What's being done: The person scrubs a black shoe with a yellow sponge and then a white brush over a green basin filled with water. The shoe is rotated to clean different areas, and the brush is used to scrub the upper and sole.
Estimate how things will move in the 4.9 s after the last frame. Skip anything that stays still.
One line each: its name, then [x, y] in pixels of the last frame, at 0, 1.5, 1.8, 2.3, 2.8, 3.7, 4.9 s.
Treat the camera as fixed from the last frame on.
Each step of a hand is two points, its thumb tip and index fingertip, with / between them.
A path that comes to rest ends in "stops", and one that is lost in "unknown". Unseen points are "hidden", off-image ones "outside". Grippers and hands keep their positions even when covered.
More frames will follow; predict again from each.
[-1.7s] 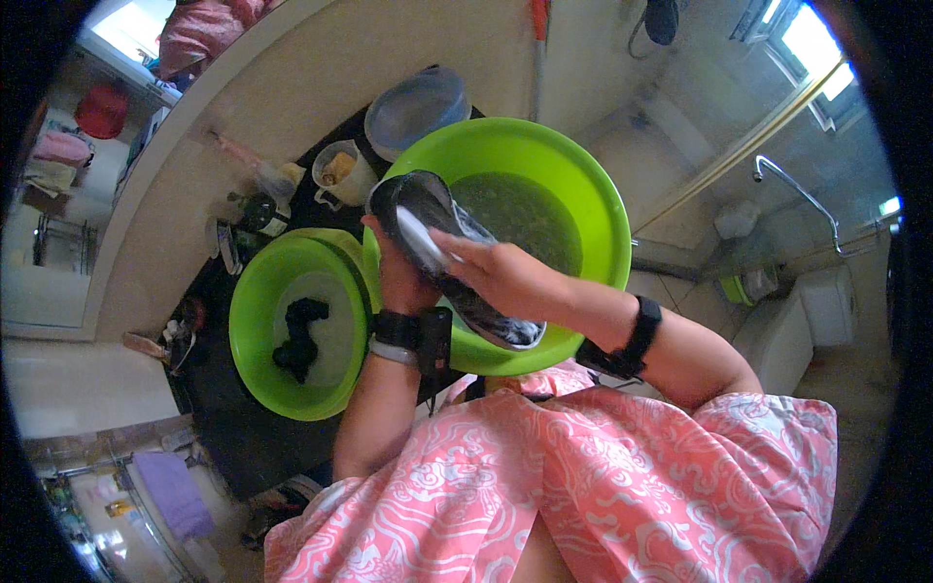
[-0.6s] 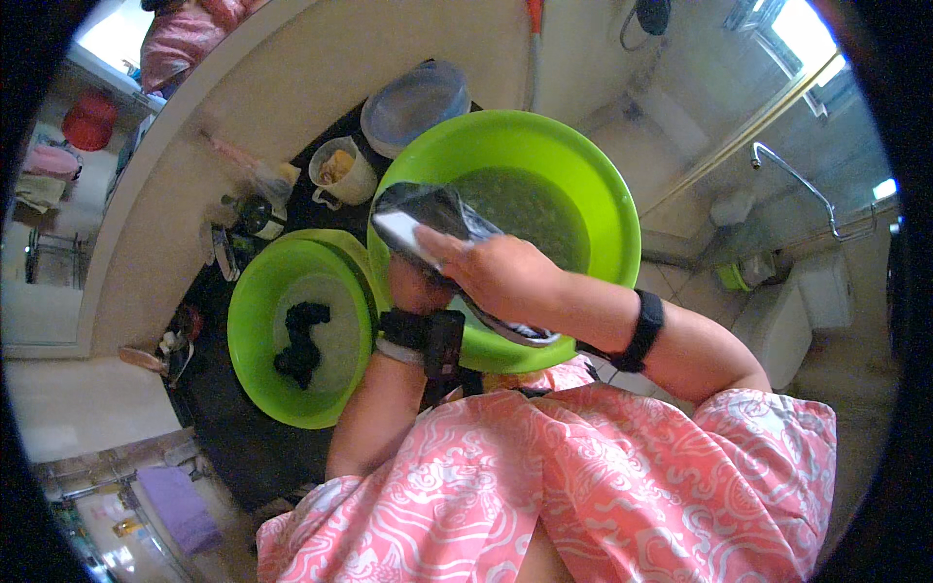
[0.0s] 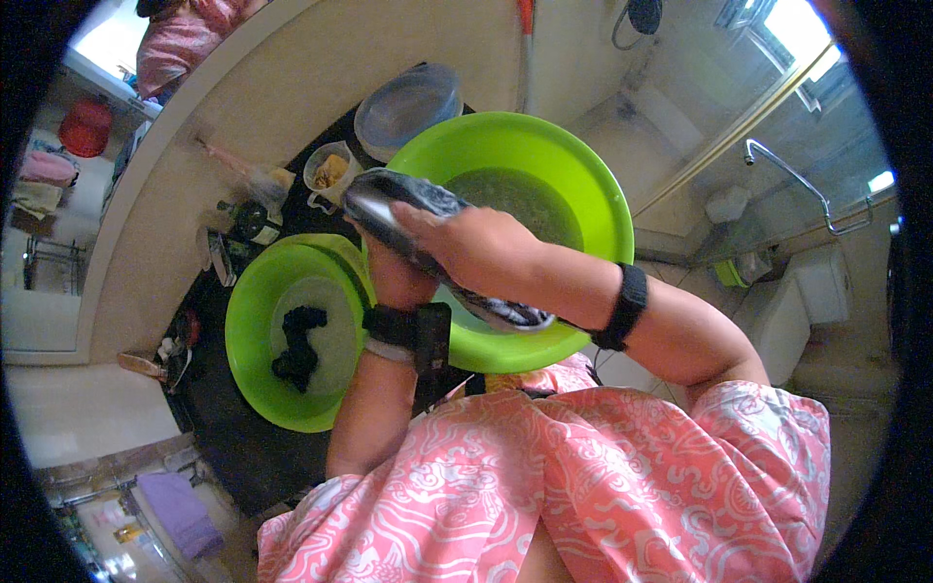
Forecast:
black shoe: [437, 240] [443, 268] [442, 264] [454, 281] [448, 264] [441, 264] [469, 268]
white brush with green handle: [399, 227] [465, 247] [445, 240] [452, 261] [450, 271] [452, 259] [449, 211]
left hand: [346, 222]/[406, 188] [351, 228]/[409, 200] [347, 227]/[407, 196] [359, 240]/[416, 211] [354, 242]/[415, 207] [348, 235]/[406, 200] [363, 243]/[406, 206]
right hand: [428, 250]/[402, 216] [495, 266]/[460, 236] [484, 267]/[454, 245] [489, 279]/[458, 260] [468, 284]/[452, 269] [476, 272]/[455, 255] [480, 228]/[443, 224]

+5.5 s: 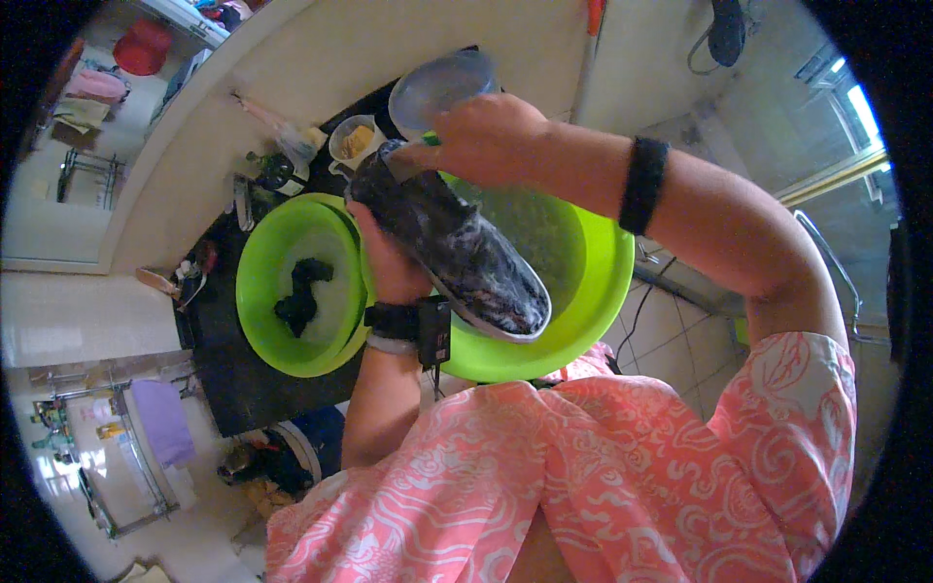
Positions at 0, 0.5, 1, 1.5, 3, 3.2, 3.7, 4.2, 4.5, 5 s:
black shoe: [449, 245] [449, 248] [459, 251] [460, 253] [441, 235] [435, 238] [444, 249] [459, 233] [476, 228] [459, 242]
white brush with green handle: [429, 149] [450, 205] [457, 214] [460, 217] [511, 233] [557, 211] [505, 233] [460, 268] [436, 234] [434, 244]
left hand: [349, 204]/[410, 170] [352, 205]/[413, 180] [362, 205]/[421, 181] [366, 202]/[436, 175] [338, 208]/[399, 170] [330, 216]/[389, 176] [348, 220]/[405, 184] [367, 213]/[424, 182] [393, 211]/[443, 186] [364, 222]/[425, 190]
right hand: [456, 163]/[408, 159] [476, 228]/[449, 198] [469, 227]/[458, 215] [473, 238]/[444, 212] [542, 266]/[515, 232] [569, 230]/[555, 216] [530, 256]/[504, 227] [472, 290]/[445, 254] [455, 268]/[431, 223] [464, 267]/[446, 242]

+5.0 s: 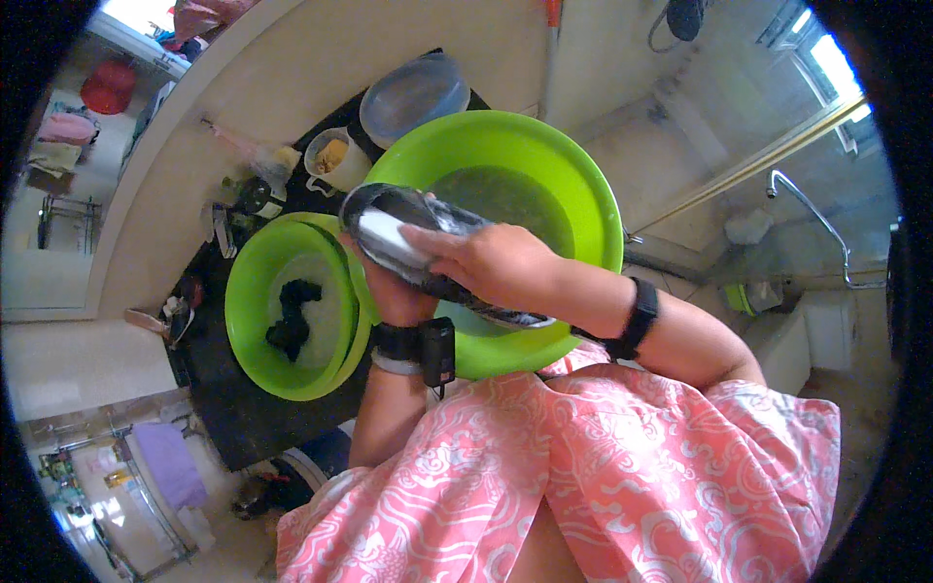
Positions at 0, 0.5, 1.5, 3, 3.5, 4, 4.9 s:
black shoe: [440, 245] [428, 253] [437, 253] [432, 227] [444, 239] [468, 242] [469, 245]
white brush with green handle: [414, 249] [417, 261] [447, 219] [563, 216] [544, 171] [484, 120] [472, 205]
left hand: [340, 236]/[399, 195] [329, 245]/[388, 203] [348, 216]/[396, 187] [373, 214]/[385, 188] [321, 300]/[346, 233] [431, 302]/[444, 272] [457, 312]/[445, 253]
right hand: [449, 268]/[427, 246] [444, 283]/[429, 255] [474, 247]/[442, 226] [565, 248]/[563, 203] [538, 207]/[543, 168] [496, 146]/[485, 110] [478, 228]/[467, 187]

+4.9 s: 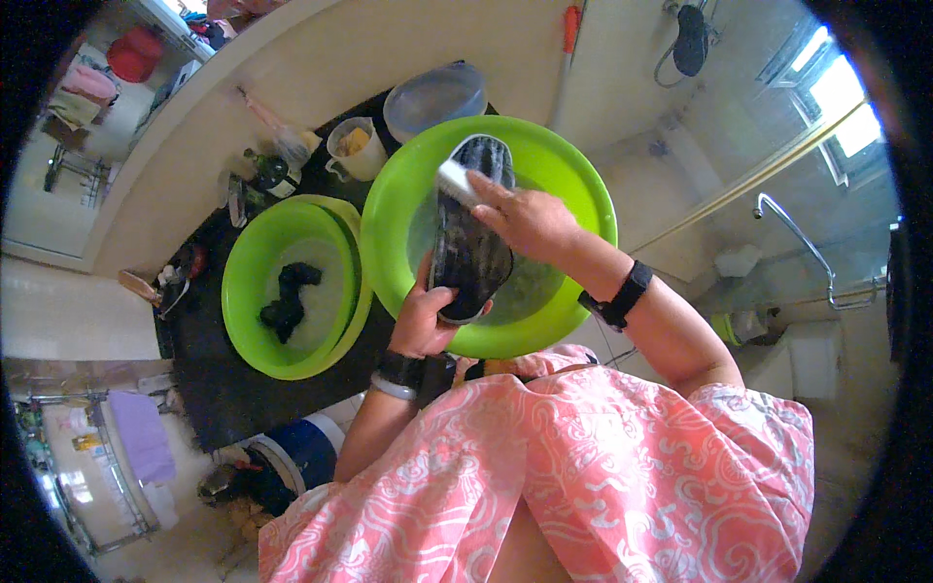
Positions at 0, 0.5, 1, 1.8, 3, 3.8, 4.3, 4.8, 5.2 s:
black shoe: [472, 233] [460, 232] [451, 221] [449, 219] [466, 233] stops
white brush with green handle: [478, 197] [470, 198] [475, 194] [475, 194] [476, 207] [481, 192] [492, 173] [483, 182] [480, 181]
right hand: [482, 217]/[475, 180] [456, 210]/[454, 187] [503, 177]/[501, 176] [474, 254]/[467, 252] [476, 202]/[466, 181] [475, 203]/[483, 200] [487, 192]/[484, 183] [479, 191]/[488, 199] [482, 197]/[478, 181]

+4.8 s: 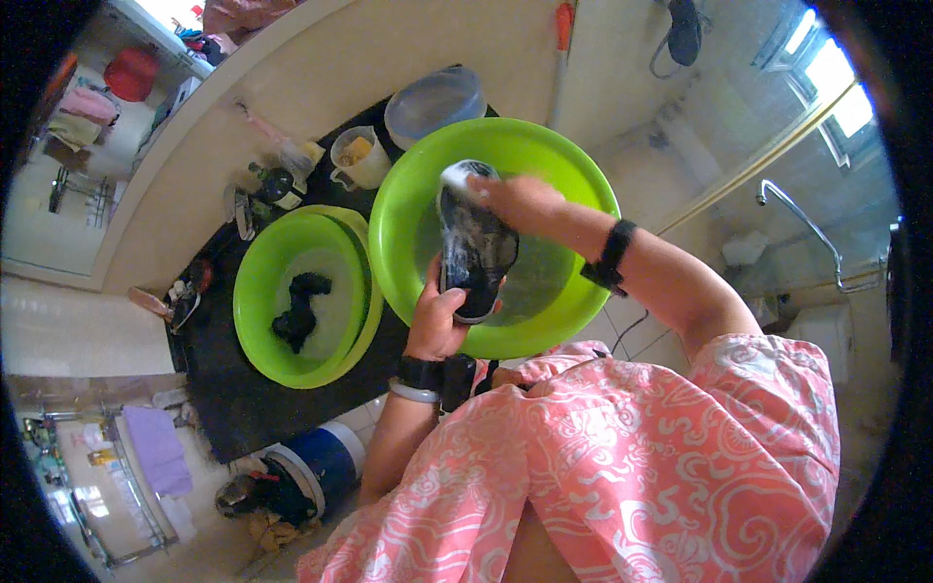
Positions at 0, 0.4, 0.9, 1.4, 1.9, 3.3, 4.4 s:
black shoe: [475, 242] [473, 241] [470, 239] [481, 241] [478, 238] [481, 238] [459, 229]
white brush with green handle: [481, 187] [478, 185] [488, 175] [483, 197] [488, 219] [511, 170] [519, 207]
left hand: [466, 295]/[461, 246] [462, 297]/[456, 243] [460, 298]/[451, 241] [473, 301]/[464, 241] [473, 296]/[466, 241] [461, 295]/[463, 245] [435, 280]/[456, 251]
right hand: [477, 196]/[487, 203] [481, 202]/[476, 185] [492, 187]/[487, 174] [493, 200]/[486, 185] [495, 217]/[491, 207] [513, 182]/[506, 167] [535, 223]/[511, 194]

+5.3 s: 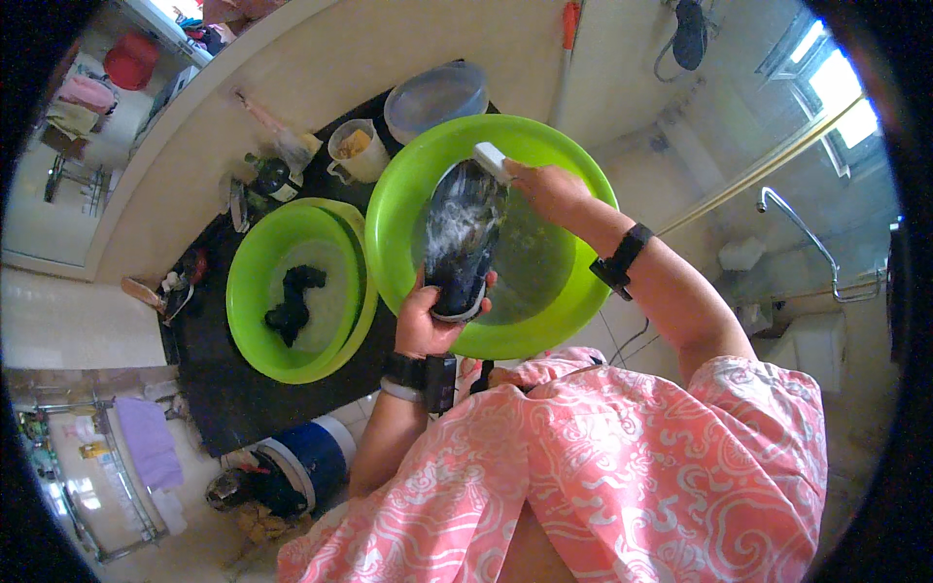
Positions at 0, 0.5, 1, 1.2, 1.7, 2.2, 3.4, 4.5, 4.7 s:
black shoe: [464, 239] [468, 240] [476, 240] [483, 237] [481, 236] [479, 236] [472, 230] stops
white brush with green handle: [509, 173] [507, 178] [501, 186] [513, 202] [499, 215] [504, 204] [482, 267] [497, 304] [476, 247]
left hand: [436, 285]/[450, 246] [444, 293]/[452, 248] [458, 304]/[457, 245] [463, 306]/[462, 246] [461, 300]/[461, 241] [467, 299]/[460, 245] [436, 243]/[471, 237] [434, 250]/[468, 245] [439, 249]/[475, 242]
right hand: [506, 183]/[505, 177] [506, 190]/[510, 190] [508, 200]/[501, 190] [526, 217]/[513, 200] [520, 234]/[500, 210] [516, 227]/[501, 203] [497, 292]/[487, 259] [506, 307]/[492, 281] [485, 261]/[474, 237]

